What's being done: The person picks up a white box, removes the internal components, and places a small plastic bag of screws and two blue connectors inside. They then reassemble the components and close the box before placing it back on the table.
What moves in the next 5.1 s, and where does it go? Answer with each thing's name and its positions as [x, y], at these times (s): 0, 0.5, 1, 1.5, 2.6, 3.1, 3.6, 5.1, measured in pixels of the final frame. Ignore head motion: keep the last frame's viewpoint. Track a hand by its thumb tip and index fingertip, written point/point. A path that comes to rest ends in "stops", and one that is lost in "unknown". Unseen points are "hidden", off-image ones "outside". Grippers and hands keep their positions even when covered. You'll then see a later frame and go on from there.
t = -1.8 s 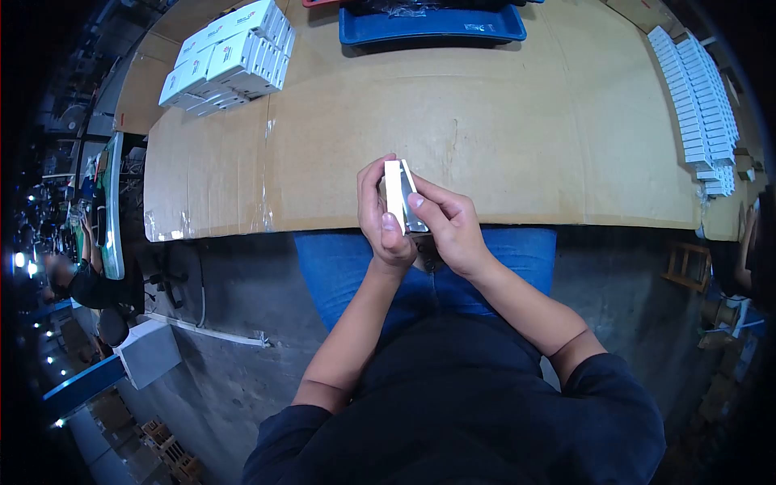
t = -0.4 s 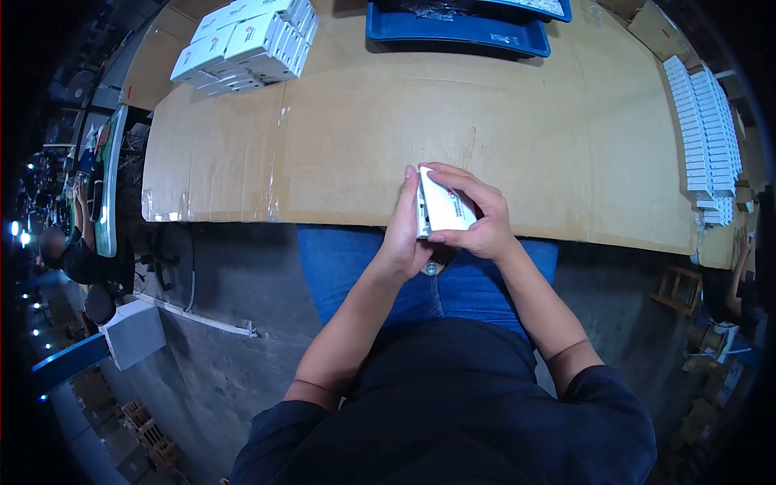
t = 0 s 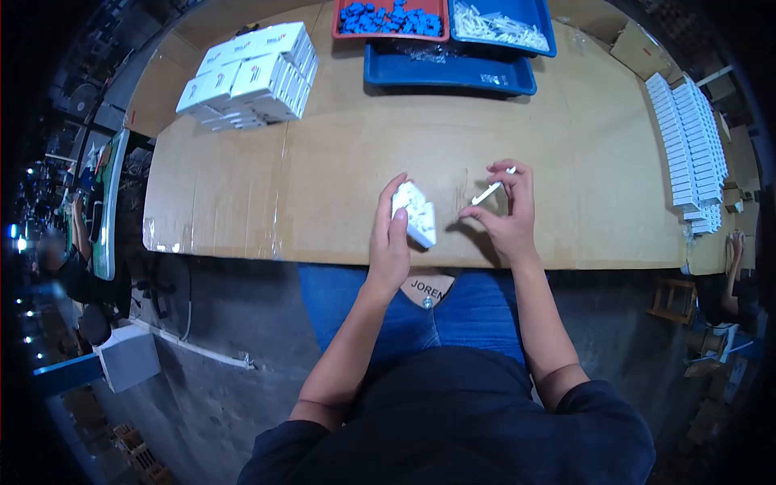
white plastic box base with moulded interior: [415, 213] [409, 208] [405, 164] stops
white square box cover: [487, 193] [463, 217] [467, 162] stops
small clear zip bag: hidden hidden [472, 98] hidden hidden [414, 205] [419, 227] [424, 254]
left hand: [398, 205]/[407, 180] [412, 236]/[398, 191] [416, 190]/[390, 150] [379, 185]/[370, 150] [417, 189]/[415, 170] [410, 204]/[409, 196] [415, 223]/[416, 219] [425, 217]/[450, 230]
right hand: [464, 211]/[491, 178] [465, 242]/[472, 220] [474, 153]/[476, 140] [452, 67]/[478, 64] [477, 154]/[476, 144] [458, 197]/[460, 182] [437, 232]/[435, 226] [423, 235]/[413, 257]

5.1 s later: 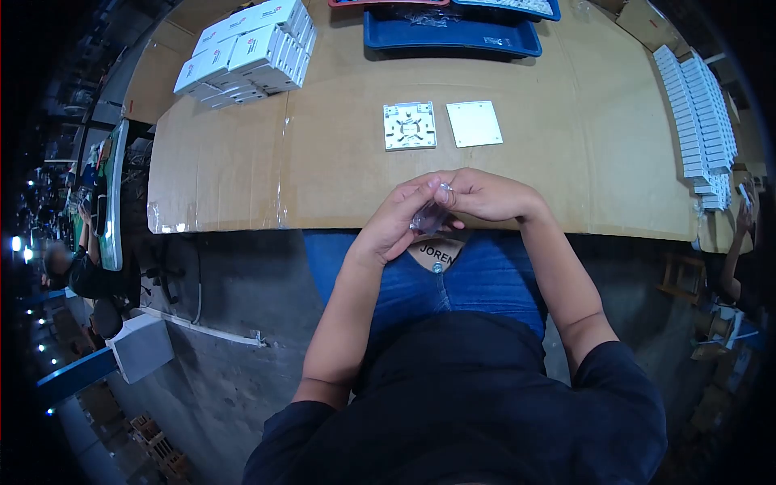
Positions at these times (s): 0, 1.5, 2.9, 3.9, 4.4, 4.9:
small clear zip bag: [432, 212] [413, 191] [416, 186] [419, 200] [425, 202] [426, 187]
small metal screw: hidden hidden [486, 58] [423, 177] [425, 193] [426, 208]
left hand: [432, 173]/[458, 188] [396, 159]/[439, 160] [398, 156]/[442, 162] [405, 172]/[439, 174] [419, 169]/[453, 170] [409, 152]/[460, 167]
right hand: [430, 190]/[421, 216] [510, 5]/[508, 2] [486, 60]/[483, 57] [429, 172]/[422, 181] [422, 178]/[423, 192] [452, 104]/[444, 111]

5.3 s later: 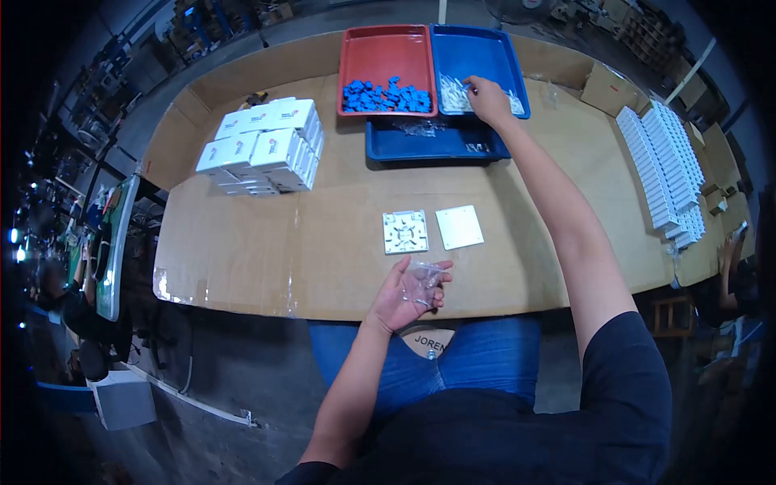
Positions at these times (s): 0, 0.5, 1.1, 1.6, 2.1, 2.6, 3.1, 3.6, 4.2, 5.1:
white plastic wall plug: hidden hidden [477, 119] [441, 264] [431, 287] [427, 304] stops
left hand: [406, 255]/[448, 264] [413, 257]/[452, 265] [413, 259]/[448, 263] [417, 262]/[449, 269] [422, 270]/[447, 276] [415, 268]/[444, 275] [413, 261]/[453, 271] [413, 257]/[454, 267] [414, 257]/[453, 264] [409, 261]/[445, 264]
right hand: [472, 89]/[464, 83] [466, 85]/[456, 78] [480, 121]/[481, 113] [451, 265]/[447, 260] [441, 287]/[432, 290] [423, 270]/[422, 284] [452, 183]/[449, 188] [479, 98]/[474, 95] [474, 93]/[472, 93] [475, 214]/[470, 208]

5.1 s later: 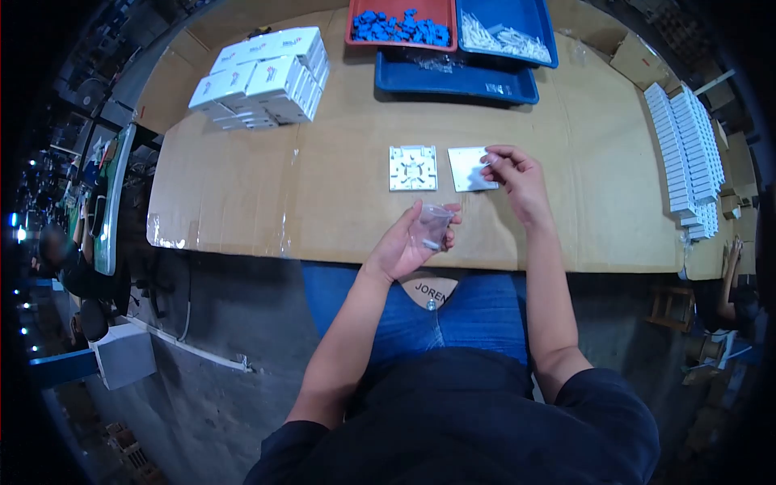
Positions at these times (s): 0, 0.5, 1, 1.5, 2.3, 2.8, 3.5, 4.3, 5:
small metal screw: [487, 159] [440, 208] [434, 213] hidden hidden hidden hidden hidden hidden
white plastic wall plug: hidden hidden hidden hidden hidden [539, 46] [524, 65] [439, 219] [433, 246]
right hand: [493, 156]/[487, 149] [450, 213]/[447, 207] [440, 208]/[432, 214] [426, 220]/[424, 232] [504, 78]/[499, 76] [541, 52]/[536, 46] [531, 65]/[524, 60] [444, 222]/[437, 217] [432, 215]/[429, 229]

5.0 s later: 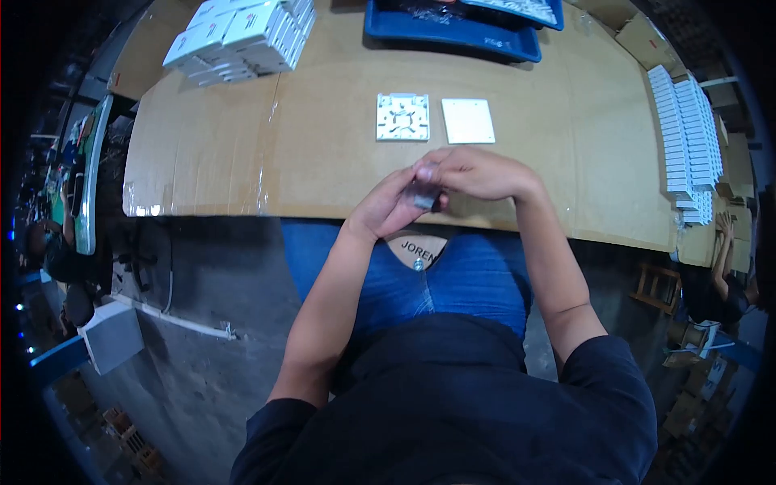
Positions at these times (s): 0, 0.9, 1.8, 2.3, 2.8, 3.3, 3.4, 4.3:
small clear zip bag: [423, 192] [428, 183] [428, 185] [429, 175] [445, 190] [444, 204] [444, 202] [451, 178]
white plastic wall plug: [424, 200] [427, 196] [428, 197] [432, 191] [445, 205] [444, 216] [443, 216] hidden
thin clear splice sleeve: hidden hidden outside [512, 91] [458, 168] [445, 195] [433, 208] hidden
left hand: [415, 163]/[445, 169] [414, 152]/[457, 165] [415, 154]/[457, 165] [412, 149]/[450, 153] [431, 162]/[465, 171] [433, 175]/[464, 184] [432, 171]/[464, 181] [436, 172]/[437, 163]
right hand: [425, 164]/[420, 181] [519, 1]/outside outside [526, 92]/[527, 86] [472, 165]/[469, 158] [456, 188]/[446, 186] [456, 192]/[444, 191] [457, 177]/[458, 150]

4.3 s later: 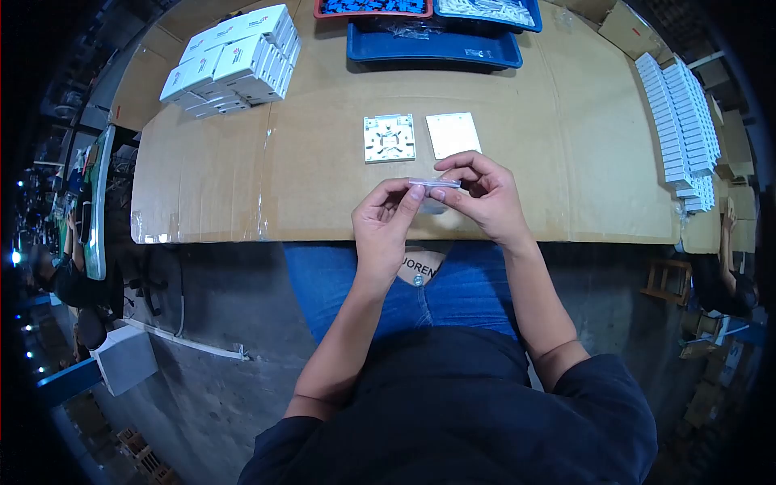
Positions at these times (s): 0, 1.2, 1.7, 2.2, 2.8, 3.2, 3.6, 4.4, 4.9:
small clear zip bag: [433, 195] [423, 198] [420, 191] [421, 192] [415, 193] [419, 193] stops
left hand: [418, 191]/[419, 181] [415, 191]/[416, 186] [403, 182]/[405, 175] [404, 183]/[405, 176] [399, 184]/[398, 177] [405, 186]/[406, 178] [413, 189]/[412, 182] [407, 185]/[420, 187] [400, 178]/[418, 182]
right hand: [438, 194]/[437, 167] [430, 189]/[429, 185] [433, 181]/[432, 172] [434, 179]/[432, 171] [433, 182]/[431, 176] [430, 183]/[428, 177] [427, 185]/[424, 181] [437, 185]/[434, 186] [442, 177]/[433, 180]

